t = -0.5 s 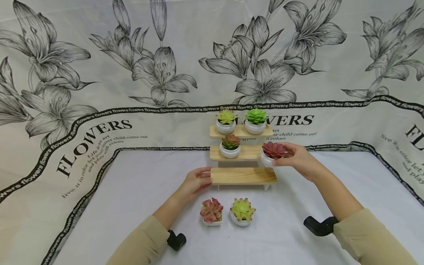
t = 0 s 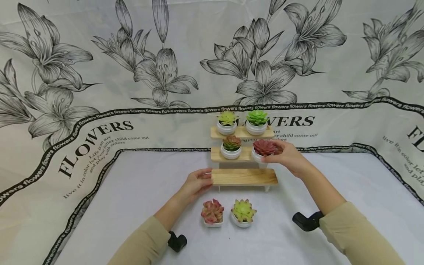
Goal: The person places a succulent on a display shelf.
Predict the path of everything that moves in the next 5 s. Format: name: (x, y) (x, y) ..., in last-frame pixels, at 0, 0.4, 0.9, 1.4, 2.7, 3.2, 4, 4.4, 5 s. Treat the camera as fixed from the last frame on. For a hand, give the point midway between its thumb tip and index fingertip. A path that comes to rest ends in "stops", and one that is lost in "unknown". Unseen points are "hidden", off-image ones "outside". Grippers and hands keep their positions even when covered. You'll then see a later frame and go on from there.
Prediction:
right hand: (269, 150) (265, 146) (270, 146) (279, 148) (280, 184) (271, 201) (251, 212) (246, 213) (243, 214)

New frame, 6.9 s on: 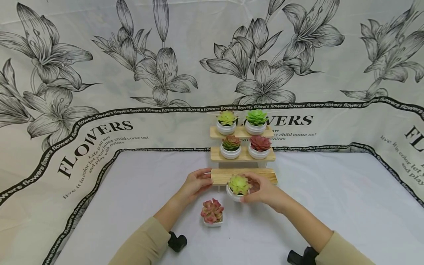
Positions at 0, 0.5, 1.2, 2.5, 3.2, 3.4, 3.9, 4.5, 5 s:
yellow-green succulent in round white pot: (238, 188) (233, 178) (232, 172) stops
right hand: (246, 185) (240, 176) (239, 170) (251, 175) (254, 193) (251, 199) (241, 207) (226, 211) (220, 212)

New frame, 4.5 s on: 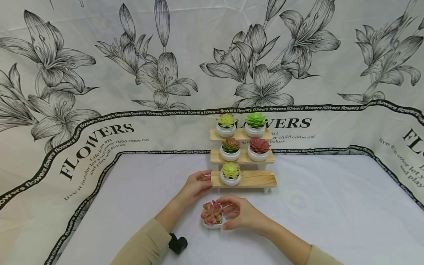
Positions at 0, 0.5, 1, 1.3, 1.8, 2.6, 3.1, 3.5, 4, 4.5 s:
pink succulent in square white pot: (212, 215) (212, 214) (212, 214) (213, 215) (217, 213) (234, 212) (247, 207) (255, 204) (263, 190) (262, 177)
right hand: (226, 212) (220, 214) (219, 215) (219, 215) (224, 214) (241, 212) (254, 207) (262, 203) (269, 189) (269, 176)

